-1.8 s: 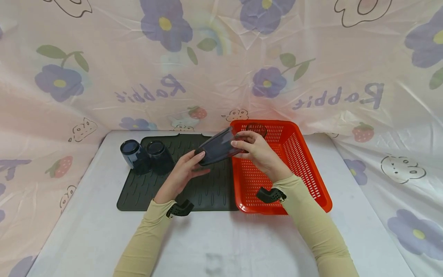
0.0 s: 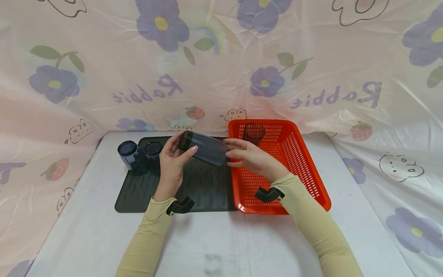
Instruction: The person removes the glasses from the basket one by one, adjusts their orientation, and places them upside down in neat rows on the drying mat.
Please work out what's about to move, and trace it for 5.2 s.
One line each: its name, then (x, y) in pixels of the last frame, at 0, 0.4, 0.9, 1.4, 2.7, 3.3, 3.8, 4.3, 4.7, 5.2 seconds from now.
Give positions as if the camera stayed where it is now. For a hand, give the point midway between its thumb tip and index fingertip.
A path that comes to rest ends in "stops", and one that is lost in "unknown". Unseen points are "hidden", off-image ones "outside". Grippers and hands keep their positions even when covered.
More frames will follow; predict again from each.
dark translucent drinking glass: (204, 148) (195, 150) (190, 152) (188, 154) stops
left hand: (191, 141) (183, 143) (181, 146) (181, 147) (185, 149) (187, 150) (186, 150) (185, 148) stops
right hand: (227, 147) (237, 140) (251, 130) (262, 123) (276, 121) (276, 120) (274, 119) (272, 118) (270, 118) (267, 117)

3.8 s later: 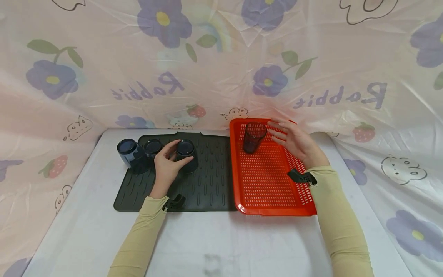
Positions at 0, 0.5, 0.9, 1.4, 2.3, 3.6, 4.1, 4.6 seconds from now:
dark translucent drinking glass: (254, 138) (254, 138) (254, 138) (254, 138) (253, 138) (255, 140) (255, 146) (256, 149)
right hand: (277, 119) (275, 118) (272, 118) (269, 117) (258, 125) (257, 133) (257, 138) (259, 141)

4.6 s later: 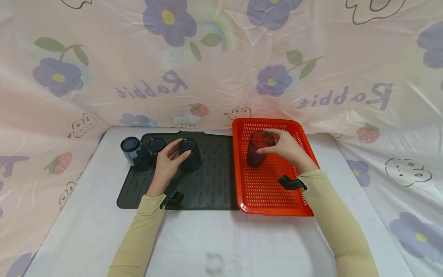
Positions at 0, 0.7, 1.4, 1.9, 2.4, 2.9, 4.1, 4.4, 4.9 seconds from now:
dark translucent drinking glass: (260, 148) (263, 142) (259, 135) (250, 133) (239, 136) (233, 138) (228, 141) stops
left hand: (186, 145) (185, 147) (184, 148) (183, 149) (183, 148) (193, 145) (210, 146) (215, 148) (214, 149)
right hand: (262, 141) (271, 132) (272, 124) (266, 122) (258, 124) (254, 127) (247, 132) (248, 132) (244, 134)

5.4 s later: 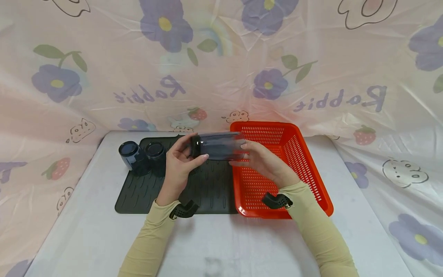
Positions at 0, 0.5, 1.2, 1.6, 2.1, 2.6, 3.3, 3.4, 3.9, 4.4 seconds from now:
dark translucent drinking glass: (217, 146) (208, 148) (201, 147) (202, 147) (204, 148) (206, 151) (211, 156) (211, 157) stops
left hand: (203, 145) (193, 141) (187, 140) (191, 141) (197, 143) (202, 145) (212, 150) (213, 152) (214, 154) (216, 154)
right hand: (237, 144) (240, 148) (260, 143) (268, 140) (273, 140) stops

